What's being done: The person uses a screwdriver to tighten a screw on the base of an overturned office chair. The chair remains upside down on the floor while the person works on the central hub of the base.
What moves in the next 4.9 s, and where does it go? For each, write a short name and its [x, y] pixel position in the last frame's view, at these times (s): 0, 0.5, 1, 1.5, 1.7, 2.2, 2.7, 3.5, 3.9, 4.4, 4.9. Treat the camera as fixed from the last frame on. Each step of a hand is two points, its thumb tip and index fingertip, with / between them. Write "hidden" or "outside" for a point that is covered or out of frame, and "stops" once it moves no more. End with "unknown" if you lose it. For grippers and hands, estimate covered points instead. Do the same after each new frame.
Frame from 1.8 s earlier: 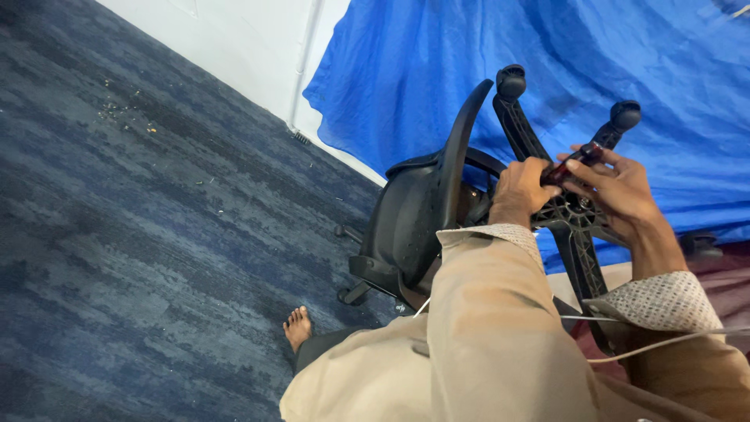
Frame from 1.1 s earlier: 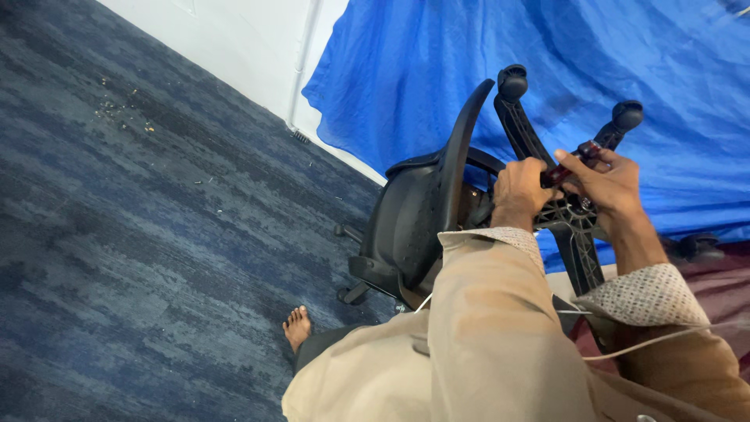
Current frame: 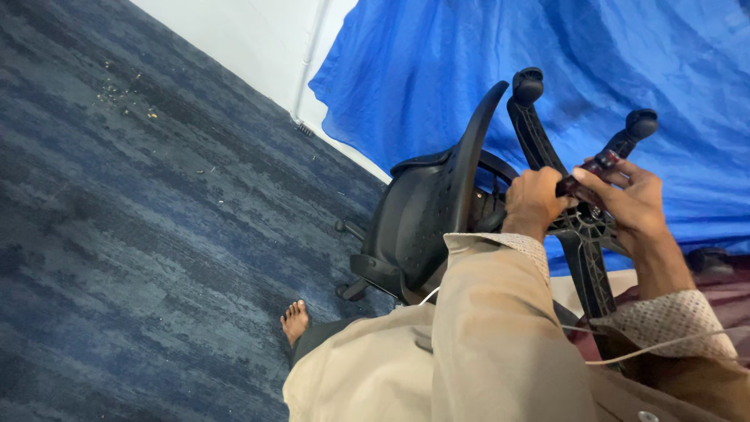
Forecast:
red and black screwdriver: [584, 175] [582, 178] [582, 173] [574, 168] [575, 162] [576, 157] [577, 162] [574, 164] [574, 166] [576, 168] [580, 170]
left hand: [573, 201]/[557, 184] [572, 198]/[562, 179] [566, 196]/[561, 177] [563, 189]/[552, 169] [566, 193]/[553, 167] [564, 183]/[551, 158] [562, 185]/[553, 161] [562, 193]/[546, 169] [565, 197]/[550, 172] [562, 195]/[553, 170] [554, 164]/[545, 159]
right hand: [582, 172]/[588, 163] [589, 172]/[592, 159] [592, 173]/[592, 153] [582, 163]/[587, 149] [579, 166]/[585, 152] [582, 161]/[584, 147] [582, 169]/[583, 151] [568, 156]/[582, 155] [580, 163]/[586, 147] [586, 173]/[591, 154] [575, 162]/[585, 153]

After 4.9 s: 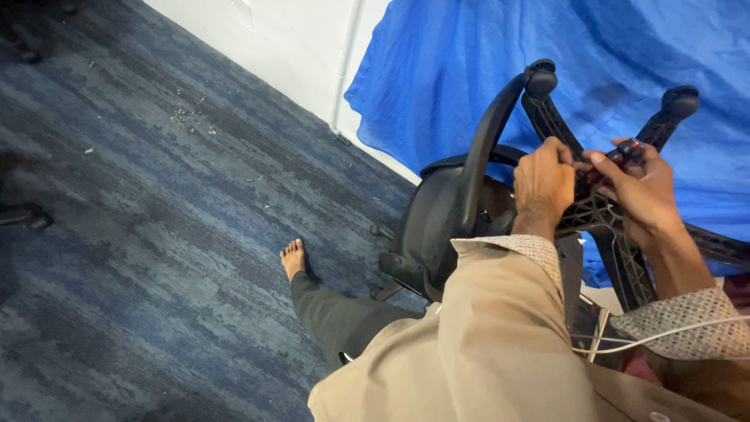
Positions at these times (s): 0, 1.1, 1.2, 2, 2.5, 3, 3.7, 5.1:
left hand: [575, 160]/[566, 154] [555, 165]/[554, 167] [559, 167]/[559, 169] [591, 196]/[581, 177] [558, 212]/[556, 206] [555, 214]/[552, 208] [555, 211]/[551, 203] [595, 197]/[584, 177]
right hand: [600, 156]/[614, 146] [592, 166]/[605, 156] [594, 158]/[601, 152] [612, 168]/[612, 142] [622, 170]/[617, 154] [608, 174]/[607, 148] [597, 162]/[604, 145] [605, 169]/[611, 150]

